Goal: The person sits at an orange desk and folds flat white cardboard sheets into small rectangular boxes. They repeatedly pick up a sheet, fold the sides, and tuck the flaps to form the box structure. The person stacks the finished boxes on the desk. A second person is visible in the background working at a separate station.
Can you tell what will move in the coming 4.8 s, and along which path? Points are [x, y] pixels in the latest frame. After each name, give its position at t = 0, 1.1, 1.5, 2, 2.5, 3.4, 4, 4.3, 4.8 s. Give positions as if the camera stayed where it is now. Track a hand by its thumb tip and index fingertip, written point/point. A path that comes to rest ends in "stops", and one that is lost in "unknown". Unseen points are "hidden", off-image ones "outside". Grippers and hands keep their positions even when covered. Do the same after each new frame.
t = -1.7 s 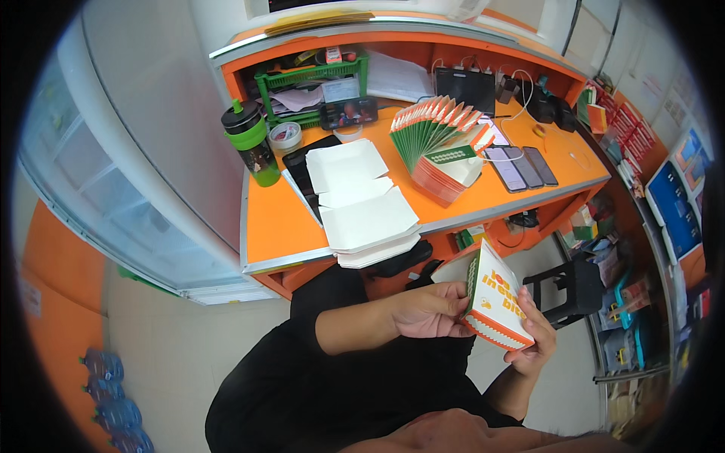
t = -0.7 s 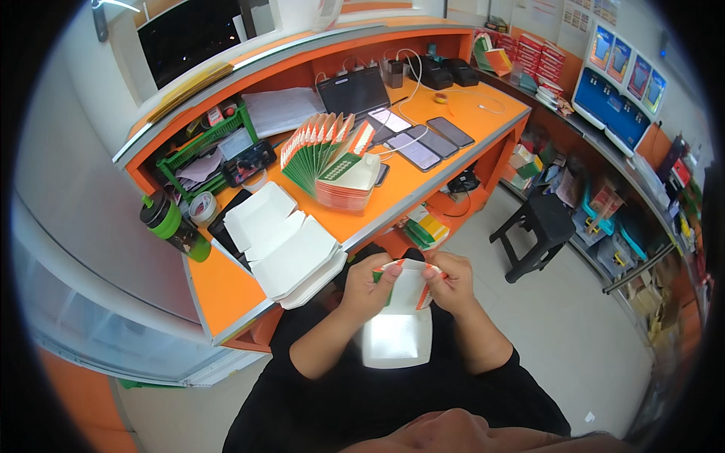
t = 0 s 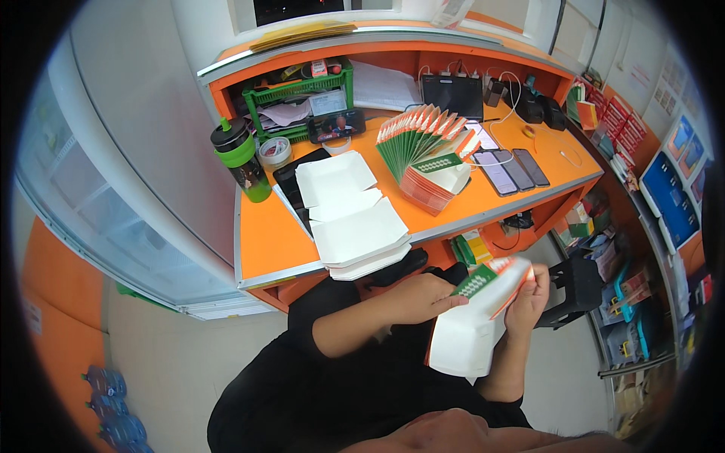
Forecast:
printed cardboard food box: [472, 317] [462, 307] [468, 299] [469, 308] [557, 192] [458, 145] [453, 159] [451, 167] [451, 167]
left hand: [465, 300]/[439, 305] [451, 295]/[449, 303] [453, 282]/[446, 292] [459, 293]/[461, 282] [416, 193]/[398, 107] [422, 154]/[417, 111] [424, 168]/[417, 111] [406, 175]/[390, 119] [338, 265]/[340, 257]
right hand: [529, 277]/[515, 272] [500, 275]/[495, 281] [484, 287]/[483, 283] [471, 292]/[474, 281] [526, 182]/[531, 167] [441, 138]/[447, 123] [437, 149]/[438, 137] [467, 155]/[464, 143] [497, 243]/[490, 239]

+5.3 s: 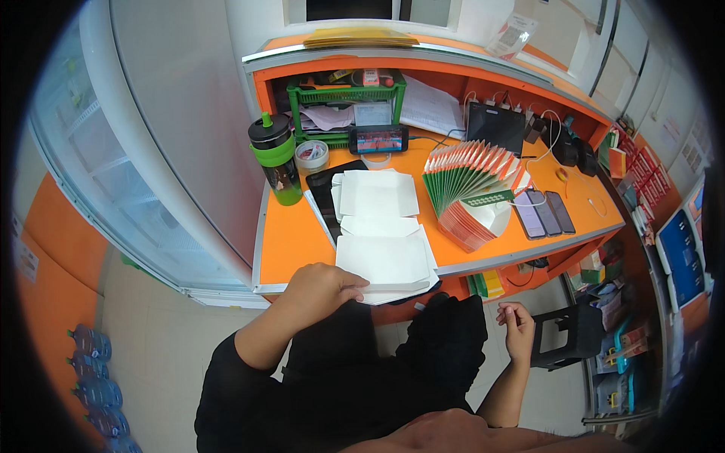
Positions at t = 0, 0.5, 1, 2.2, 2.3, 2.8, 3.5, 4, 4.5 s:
printed cardboard box blank: [381, 230] [382, 231] [383, 231] [368, 238] [366, 239] [365, 237] [394, 235] [398, 212] [412, 351]
pile of flat white cardboard sheets: [394, 294] [394, 294] [394, 294] [394, 294] [394, 294] [394, 294] [373, 263] [374, 259] [386, 235]
left hand: [357, 296]/[360, 283] [337, 281]/[340, 273] [339, 285]/[337, 274] [331, 304]/[325, 293] [331, 303]/[326, 292] [331, 302]/[328, 279] [358, 293]/[349, 253] [375, 281]/[364, 247] [371, 302]/[377, 256]
right hand: [508, 308]/[501, 308] [502, 308]/[495, 308] [500, 307]/[492, 307] [387, 310]/[387, 291] [386, 310]/[387, 292] [391, 291]/[394, 289] [443, 259]/[451, 257] [452, 281]/[457, 283] [492, 347]/[496, 336]

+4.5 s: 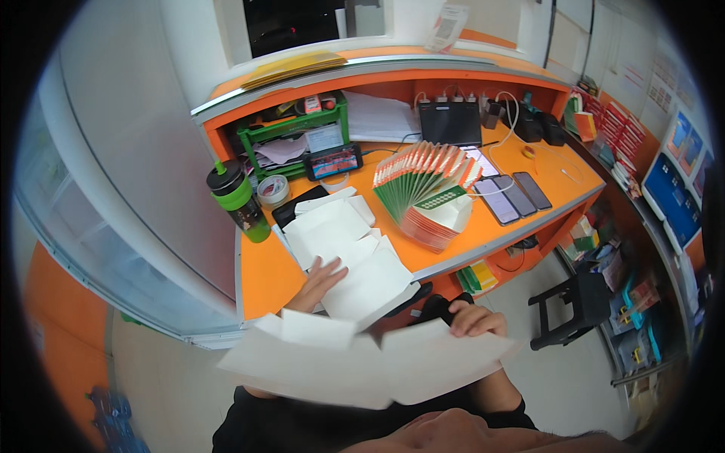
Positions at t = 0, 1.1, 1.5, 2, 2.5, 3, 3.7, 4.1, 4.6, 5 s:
printed cardboard box blank: [374, 362] [451, 351] [444, 363] [441, 366] [441, 381] [498, 318] [425, 349] [407, 347] [416, 366] [416, 353]
left hand: [346, 320]/[343, 276] [415, 343]/[421, 338] [419, 350]/[423, 346] [426, 361]/[426, 352] [449, 380]/[452, 375] [503, 359]/[513, 336] [453, 348]/[478, 338] [421, 331]/[459, 332] [405, 320]/[449, 325] [404, 316]/[450, 325]
right hand: [470, 345]/[473, 332] [514, 335]/[521, 313] [469, 355]/[474, 348] [453, 355]/[456, 348] [460, 368]/[448, 365] [504, 378]/[531, 366] [486, 374]/[511, 357] [467, 372]/[491, 356] [490, 371]/[507, 349] [483, 373]/[500, 348]

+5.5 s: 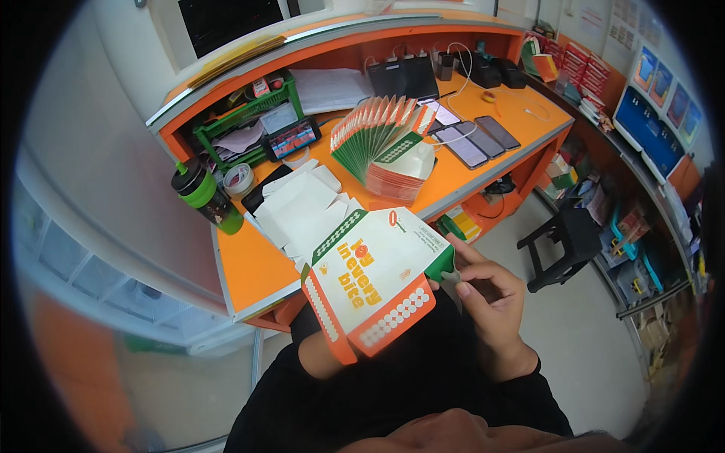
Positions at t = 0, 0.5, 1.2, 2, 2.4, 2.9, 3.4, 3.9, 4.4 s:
printed cardboard box blank: [379, 277] [374, 277] [387, 283] [469, 238] [491, 242] [451, 278] [418, 292] [424, 275] [417, 272]
left hand: [352, 250]/[410, 247] [360, 258]/[408, 255] [385, 284]/[423, 270] [462, 321]/[469, 293] [461, 307]/[459, 300] [457, 300]/[459, 279] [452, 301]/[454, 277] [452, 293]/[453, 265] [448, 286]/[446, 254]
right hand: [460, 287]/[457, 276] [448, 285]/[446, 278] [446, 292]/[454, 282] [477, 287]/[481, 259] [487, 271]/[493, 255] [484, 273]/[487, 258] [472, 281]/[473, 277] stops

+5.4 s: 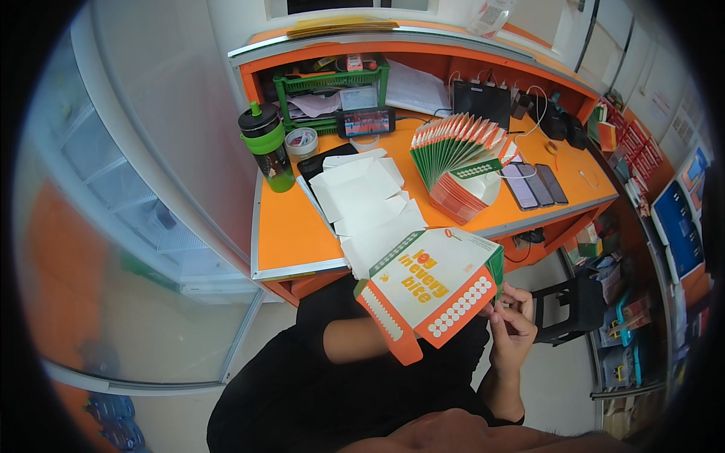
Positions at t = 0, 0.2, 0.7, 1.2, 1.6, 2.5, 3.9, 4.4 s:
printed cardboard box blank: [434, 289] [437, 300] [459, 266] [502, 338] [496, 316] [501, 276] [501, 278] [500, 283]
left hand: [457, 300]/[466, 267] [451, 300]/[461, 267] [463, 305]/[469, 266] [468, 306]/[469, 303] [485, 289]/[492, 277] [496, 283]/[498, 270] [490, 298]/[497, 283] [493, 309]/[500, 298]
right hand: [492, 315]/[494, 306] [493, 317]/[498, 311] [491, 327]/[493, 328] [558, 298]/[539, 279] [543, 290]/[540, 273] [524, 305]/[519, 280] [513, 328]/[518, 307] [517, 323]/[525, 303]

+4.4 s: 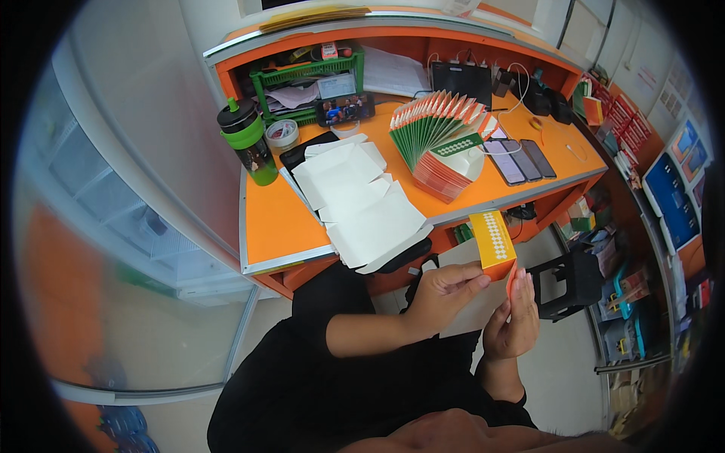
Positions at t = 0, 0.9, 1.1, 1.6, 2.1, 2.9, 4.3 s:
printed cardboard box blank: [489, 258] [455, 267] [455, 263] [458, 263] [459, 257] [466, 260] [463, 252]
left hand: [484, 285]/[491, 274] [484, 293]/[489, 273] [479, 292]/[484, 276] [482, 290]/[487, 280] [481, 278]/[489, 263] [491, 308]/[501, 286] [490, 296]/[489, 285]
right hand: [510, 298]/[516, 278] [508, 292]/[505, 281] [499, 289]/[499, 278] [493, 293]/[501, 289] [476, 295]/[495, 281] [501, 296]/[516, 288] [491, 295]/[493, 293]

